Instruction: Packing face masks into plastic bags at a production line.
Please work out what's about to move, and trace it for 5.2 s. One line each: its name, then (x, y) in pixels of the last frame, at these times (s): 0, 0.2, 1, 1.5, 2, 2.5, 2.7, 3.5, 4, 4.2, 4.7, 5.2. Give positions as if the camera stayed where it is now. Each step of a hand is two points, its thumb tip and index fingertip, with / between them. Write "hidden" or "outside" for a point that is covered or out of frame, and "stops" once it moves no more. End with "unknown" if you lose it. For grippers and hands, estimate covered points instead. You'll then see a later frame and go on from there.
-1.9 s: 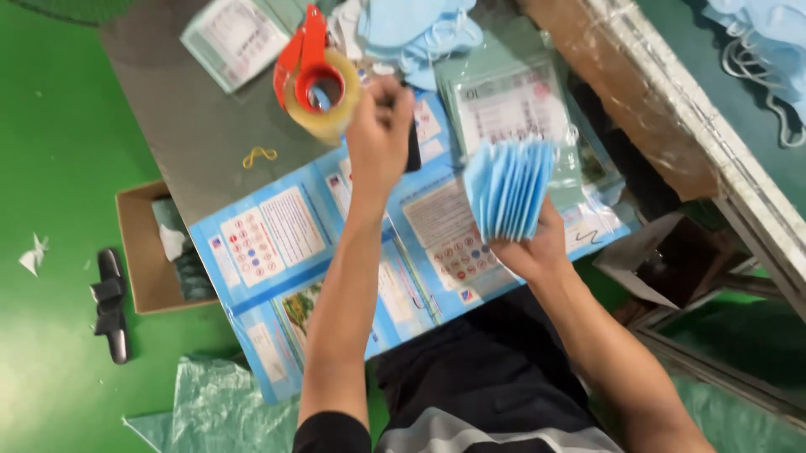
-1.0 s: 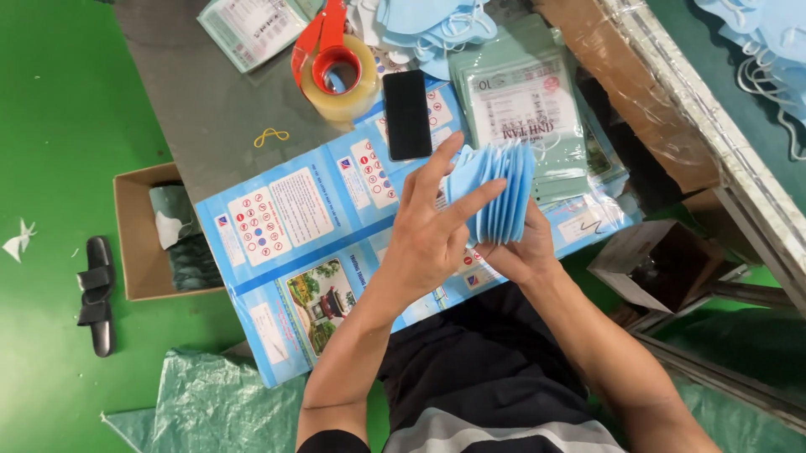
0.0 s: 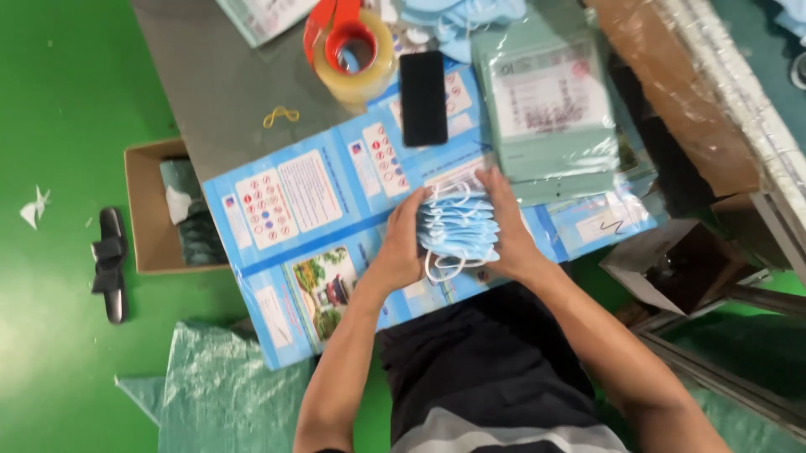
stack of blue face masks: (458, 226) (451, 229) (430, 176) (473, 153) (519, 183) (496, 240) (492, 242) (407, 200) (462, 214) (532, 264) (568, 254) (614, 247)
printed green plastic bag: (552, 120) (552, 120) (552, 120) (542, 107) (509, 147) (498, 170) (502, 191) (395, 200) (449, 234) (532, 294) (605, 266) (674, 250)
left hand: (446, 251)/(420, 187) (451, 249)/(428, 207) (414, 174)/(358, 104) (448, 165)/(416, 125) (496, 181)/(490, 185) (461, 220)/(453, 202) (465, 238)/(449, 218) (348, 243)/(368, 233) (420, 226)/(423, 210) (511, 277)/(514, 278) (557, 255)/(566, 233) (583, 244)/(604, 230)
right hand: (455, 248)/(495, 172) (449, 256)/(488, 173) (578, 149)/(571, 139) (562, 149)/(559, 140) (554, 152)/(557, 150) (541, 221)/(568, 159) (501, 214)/(490, 186) (401, 242)/(400, 219) (487, 285)/(517, 235) (543, 276)/(557, 260) (584, 259)/(593, 247) (623, 242)/(630, 228)

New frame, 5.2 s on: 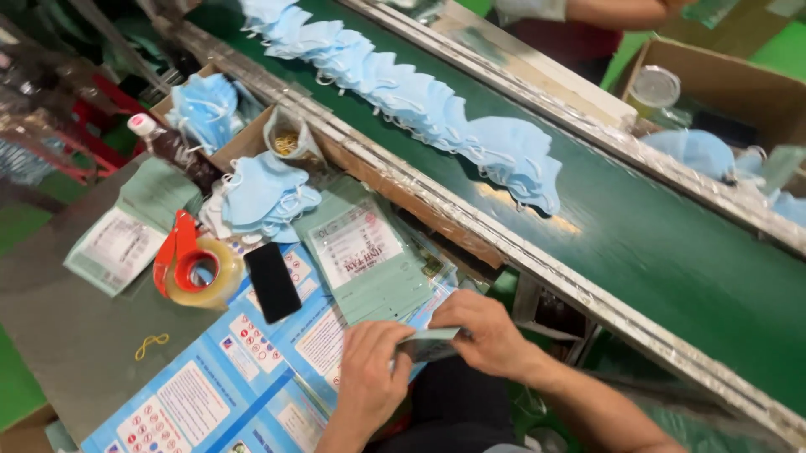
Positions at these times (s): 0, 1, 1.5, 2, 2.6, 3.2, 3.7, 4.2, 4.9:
stack of blue face masks: (516, 157) (516, 157) (488, 124) (500, 137) (312, 368) (274, 366) (286, 376) (272, 377) (245, 383)
right hand: (439, 334)/(433, 323) outside/(804, 215) (469, 96)/(524, 98) (521, 131)/(536, 124) (370, 306)/(365, 294) (328, 382)/(298, 310) (331, 365)/(308, 322) (305, 398)/(290, 319) (312, 399)/(302, 376)

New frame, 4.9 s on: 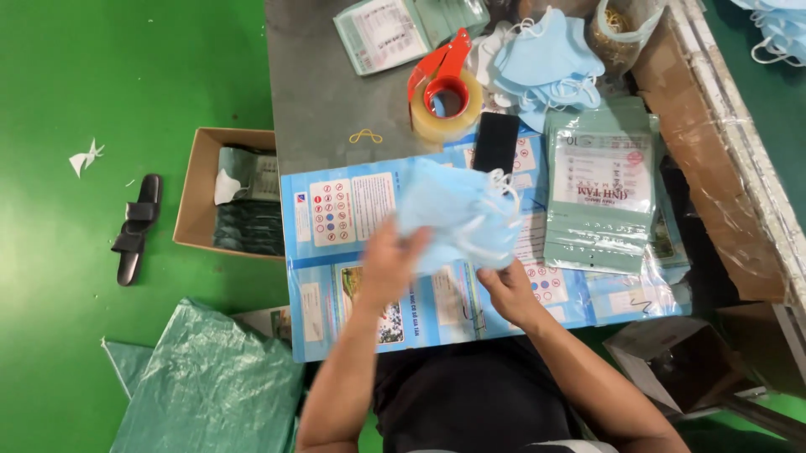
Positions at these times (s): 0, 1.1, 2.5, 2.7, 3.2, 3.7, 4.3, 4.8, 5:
stack of blue face masks: (458, 216) (511, 241) (442, 198) (439, 200) (509, 235) (515, 249) (549, 240) (573, 247) (574, 255)
printed green plastic bag: (601, 195) (601, 195) (580, 190) (578, 191) (571, 184) (525, 194) (515, 193) (532, 182) (532, 182)
single blue face mask: hidden hidden hidden hidden hidden hidden hidden (560, 22) (558, 41)
left hand: (422, 231)/(422, 215) (478, 254)/(427, 205) (416, 207)/(436, 195) (415, 210)/(435, 199) (479, 234)/(490, 217) (494, 247)/(489, 223) (521, 221)/(519, 208) (533, 32)/(511, 37) (549, 49)/(529, 8)
right hand: (475, 268)/(472, 244) (493, 252)/(496, 226) (582, 228)/(580, 219) (582, 226)/(579, 217) (549, 240)/(556, 229) (537, 240)/(545, 230) (548, 249)/(540, 235) (581, 254)/(572, 238) (582, 260)/(573, 242)

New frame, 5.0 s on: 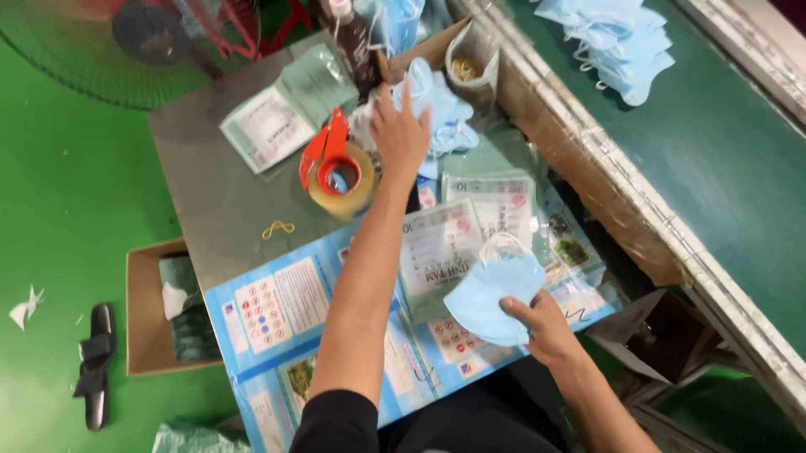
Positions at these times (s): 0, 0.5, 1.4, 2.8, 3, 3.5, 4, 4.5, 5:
stack of blue face masks: (495, 297) (451, 308) (362, 332) (371, 323) (363, 332) (367, 294) (424, 300) (439, 336) (452, 264)
printed green plastic bag: (443, 254) (443, 254) (443, 254) (443, 254) (443, 254) (446, 225) (423, 243) (441, 251) (461, 247)
left hand: (422, 101)/(390, 70) (501, 124)/(508, 92) (363, 363)/(363, 341) (381, 344)/(346, 300) (373, 356)/(347, 314) (360, 311)/(363, 303) (405, 295)/(414, 287) (416, 313)/(412, 294) (386, 295)/(412, 290)
right hand: (505, 298)/(497, 277) (422, 340)/(389, 292) (381, 361)/(369, 325) (381, 374)/(380, 284) (368, 366)/(366, 289) (438, 276)/(436, 264) (447, 253)/(452, 253) (446, 314)/(449, 279) (434, 310)/(439, 287)

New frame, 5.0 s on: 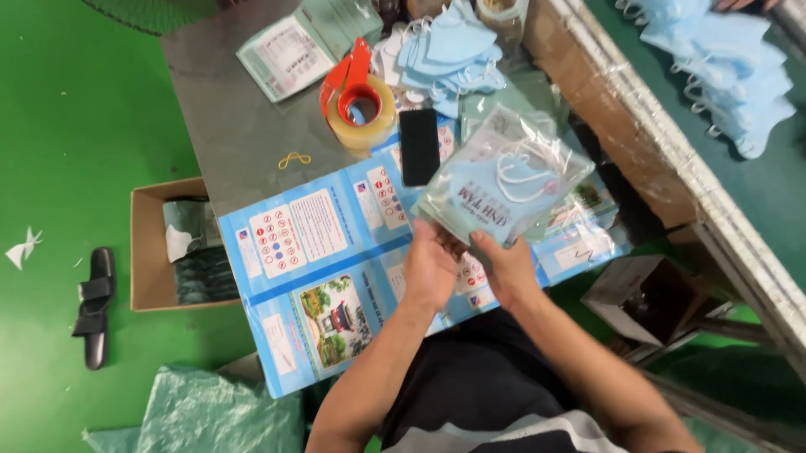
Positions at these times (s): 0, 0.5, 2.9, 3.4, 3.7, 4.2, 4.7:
stack of blue face masks: (494, 191) (502, 230) hidden hidden hidden hidden hidden
printed green plastic bag: (501, 179) (508, 226) hidden hidden hidden hidden hidden
stack of blue face masks: hidden hidden outside outside outside (796, 114) (477, 248)
left hand: (429, 219)/(452, 217) (453, 243)/(445, 245) unknown
right hand: (474, 235)/(477, 216) (523, 292)/(518, 255) (759, 142)/(797, 144) outside outside outside (533, 245)/(510, 219)

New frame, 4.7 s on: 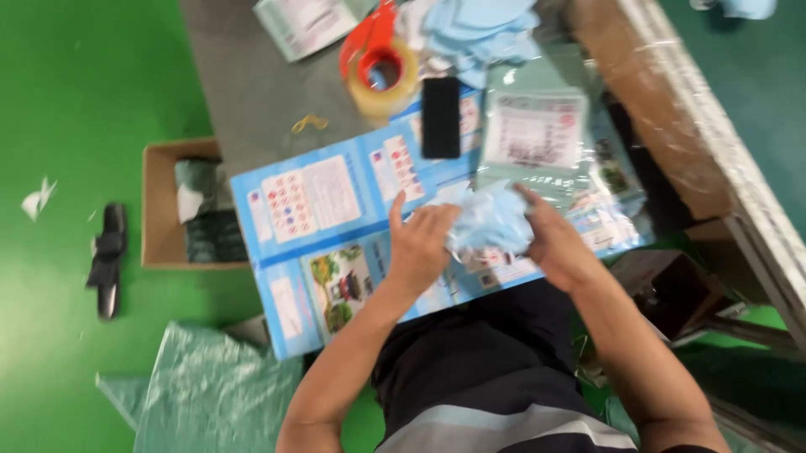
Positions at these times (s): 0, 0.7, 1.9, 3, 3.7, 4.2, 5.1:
stack of blue face masks: (486, 220) (433, 226) (495, 207) (467, 225) (441, 209) (348, 192) (417, 220)
single blue face mask: hidden hidden hidden hidden (459, 207) (461, 12) (478, 16)
left hand: (453, 233)/(460, 211) (417, 252)/(404, 205) (461, 252)/(449, 214) (469, 250)/(476, 225) (416, 227)/(407, 203) (343, 204)/(340, 193) (388, 228)/(381, 203)
right hand: (543, 215)/(522, 190) (431, 262)/(449, 178) (493, 199)/(468, 201) (496, 215)/(469, 210) (463, 204)/(455, 200) (491, 5)/outside (429, 248)/(433, 158)

